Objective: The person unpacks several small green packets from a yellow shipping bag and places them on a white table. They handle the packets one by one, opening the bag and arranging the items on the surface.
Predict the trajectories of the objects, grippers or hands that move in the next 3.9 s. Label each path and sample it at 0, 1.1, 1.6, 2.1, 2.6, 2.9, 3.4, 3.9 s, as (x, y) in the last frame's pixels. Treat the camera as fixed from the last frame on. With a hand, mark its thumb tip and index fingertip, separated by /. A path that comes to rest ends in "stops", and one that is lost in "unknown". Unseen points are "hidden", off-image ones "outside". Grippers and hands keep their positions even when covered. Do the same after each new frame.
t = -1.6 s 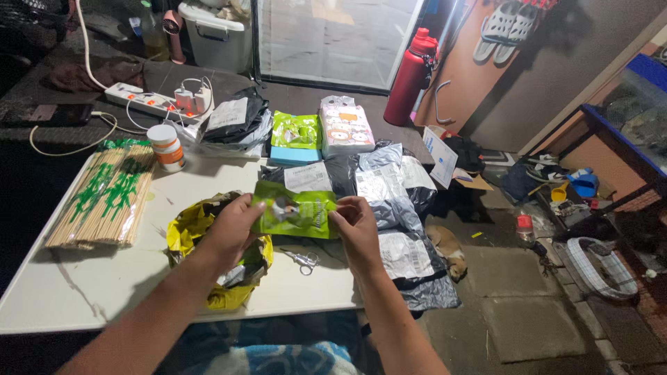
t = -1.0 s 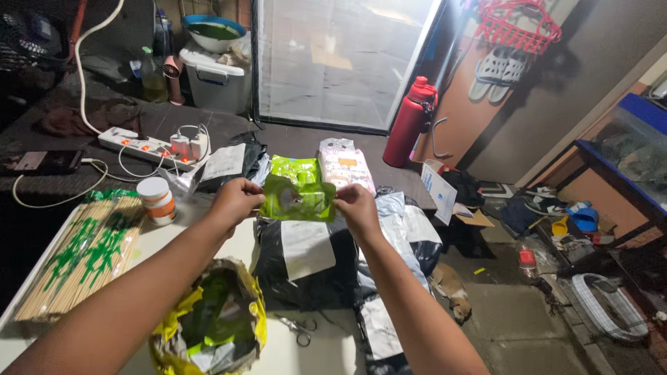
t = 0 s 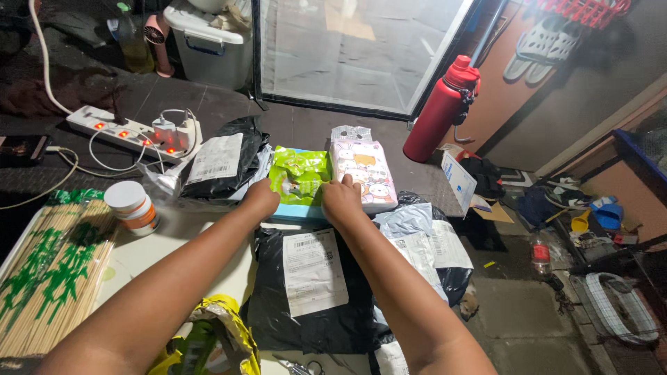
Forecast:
yellow shipping bag: (208, 342) (208, 342) outside outside outside outside stops
small green packet: hidden hidden hidden hidden outside (290, 324) (295, 343) (304, 326)
left hand: (277, 193)/(271, 185) (229, 271)/(236, 241) (218, 328)/(228, 300) (222, 313)/(234, 287) (217, 308)/(231, 287) (236, 322)/(241, 307) (256, 371)/(256, 370) (266, 345)/(265, 307)
right hand: (329, 195)/(326, 196) (283, 297)/(271, 283) outside/(223, 372) outside (289, 365)/(286, 350) (339, 302)/(330, 302) (359, 317)/(321, 312) (323, 355)/(332, 313)

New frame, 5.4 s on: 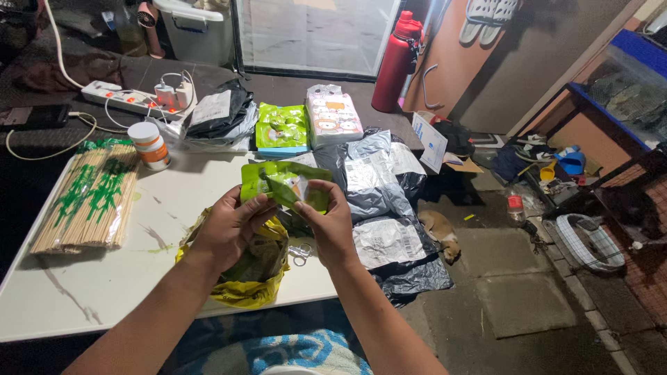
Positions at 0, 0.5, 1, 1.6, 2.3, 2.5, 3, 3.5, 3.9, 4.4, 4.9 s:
small green packet: (286, 185) (279, 186) (278, 191) (270, 191) (266, 191) (260, 192) (269, 209) (275, 217) (273, 228) (290, 202) (274, 212)
left hand: (261, 195)/(267, 188) (250, 190)/(253, 188) (237, 188)/(250, 189) (243, 194)/(248, 192) (248, 199)/(254, 196) (239, 192)/(239, 184) (260, 190)/(257, 190) (265, 195)/(266, 203) (276, 210)/(269, 210) (259, 200)/(261, 200) (250, 190)/(252, 200)
right hand: (297, 205)/(309, 184) (296, 204)/(305, 183) (292, 208)/(298, 187) (285, 214)/(296, 188) (293, 211)/(298, 184) (284, 223)/(295, 193) (284, 187)/(277, 187) (297, 190)/(280, 189) (287, 187)/(292, 195) (326, 167)/(318, 175) (301, 185)/(301, 193)

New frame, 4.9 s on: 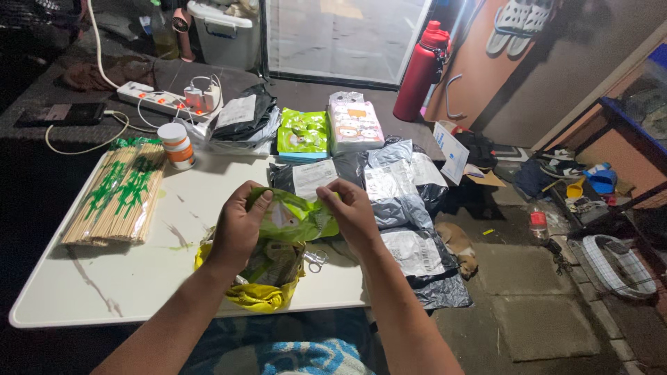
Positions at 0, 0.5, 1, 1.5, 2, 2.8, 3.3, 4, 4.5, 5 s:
small green packet: (293, 216) (296, 218) (304, 217) (296, 210) (295, 200) (305, 134) (305, 141) stops
left hand: (270, 193)/(272, 202) (267, 187)/(275, 198) (274, 191)/(283, 199) (258, 185)/(269, 192) (267, 187)/(277, 188) (277, 136)/(278, 128) (280, 149)/(284, 133) (280, 156)/(281, 144) (279, 159)/(275, 141) (254, 199)/(256, 188)
right hand: (320, 190)/(319, 198) (334, 187)/(327, 194) (342, 186)/(332, 196) (326, 211)/(329, 201) (335, 200)/(333, 185) (332, 132)/(330, 128) (332, 142)/(327, 144) (328, 149)/(324, 151) (328, 145)/(324, 137) (288, 213)/(285, 206)

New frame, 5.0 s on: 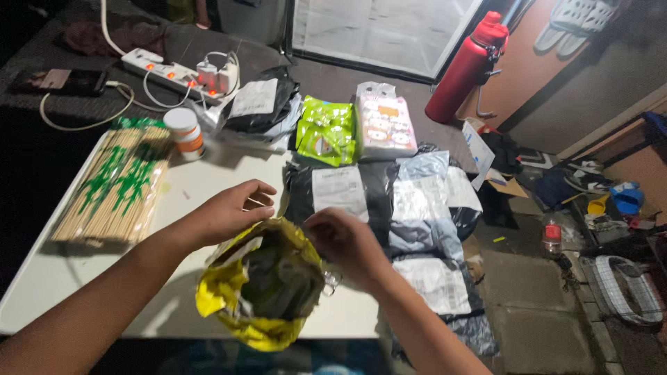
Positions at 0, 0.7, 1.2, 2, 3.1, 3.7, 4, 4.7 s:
yellow shipping bag: (261, 283) (274, 268) (274, 270) (258, 253) (242, 224) (256, 228) (255, 227) (247, 235)
left hand: (271, 212)/(273, 196) (253, 279)/(277, 237) (267, 263)/(273, 237) (221, 224)/(257, 236) (209, 193)/(200, 197) (258, 214)/(257, 222) (249, 207)/(249, 203) (253, 228)/(218, 210)
right hand: (311, 238)/(307, 230) (297, 320)/(292, 268) (295, 290)/(304, 260) (305, 257)/(303, 229) (311, 232)/(308, 210) (323, 230)/(300, 217) (318, 236)/(299, 214) (325, 231)/(311, 210)

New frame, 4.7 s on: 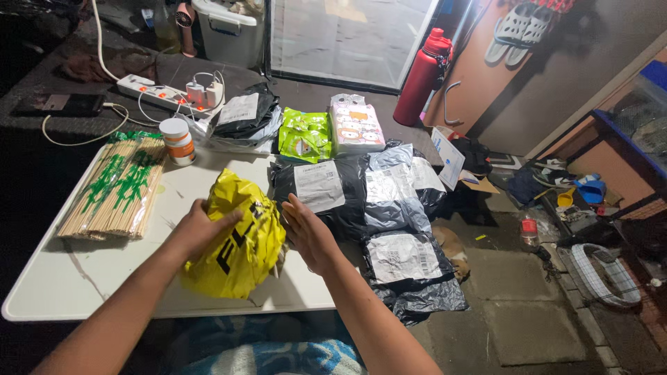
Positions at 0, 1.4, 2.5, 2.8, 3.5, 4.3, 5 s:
yellow shipping bag: (238, 235) (236, 225) (248, 207) (247, 204) (233, 203) (222, 204) (211, 197)
left hand: (240, 213)/(209, 203) (230, 216)/(206, 201) (219, 217)/(210, 212) (216, 207)/(203, 191) (217, 205)/(213, 197) (210, 206)/(211, 194) (189, 189)/(190, 182)
right hand: (302, 207)/(291, 195) (311, 203)/(300, 196) (285, 218)/(290, 197) (288, 215)/(288, 197) (281, 213)/(282, 194) (279, 216)/(280, 198) (282, 227)/(282, 207)

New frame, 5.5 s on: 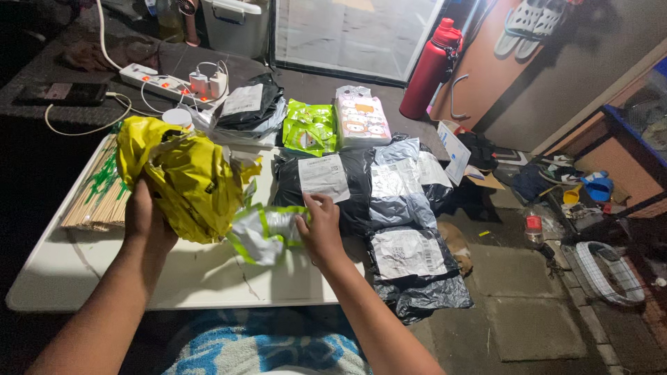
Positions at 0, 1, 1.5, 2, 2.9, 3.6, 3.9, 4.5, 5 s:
yellow shipping bag: (185, 181) (193, 190) (215, 195) (209, 197) (205, 201) (217, 200) (222, 200) (240, 194) (218, 196)
small green packet: (253, 240) (268, 275) stops
small green packet: hidden (210, 200) (247, 204) (257, 217) (265, 243) stops
small green packet: hidden hidden hidden hidden (217, 191) hidden hidden hidden (283, 196)
left hand: (144, 167)/(170, 160) (180, 186)/(193, 171) (200, 193)/(217, 183) (185, 188)/(204, 177) (185, 198)/(200, 185) (163, 195)/(198, 189) (170, 199)/(206, 192) (196, 197)/(217, 191) (171, 199)/(189, 191)
right hand: (299, 219)/(306, 196) (286, 211)/(285, 199) (258, 213)/(265, 202) (284, 213)/(290, 198) (289, 211)/(289, 205) (280, 205)/(276, 196) (258, 214)/(262, 199) (266, 205)/(270, 200) (306, 196)/(302, 193)

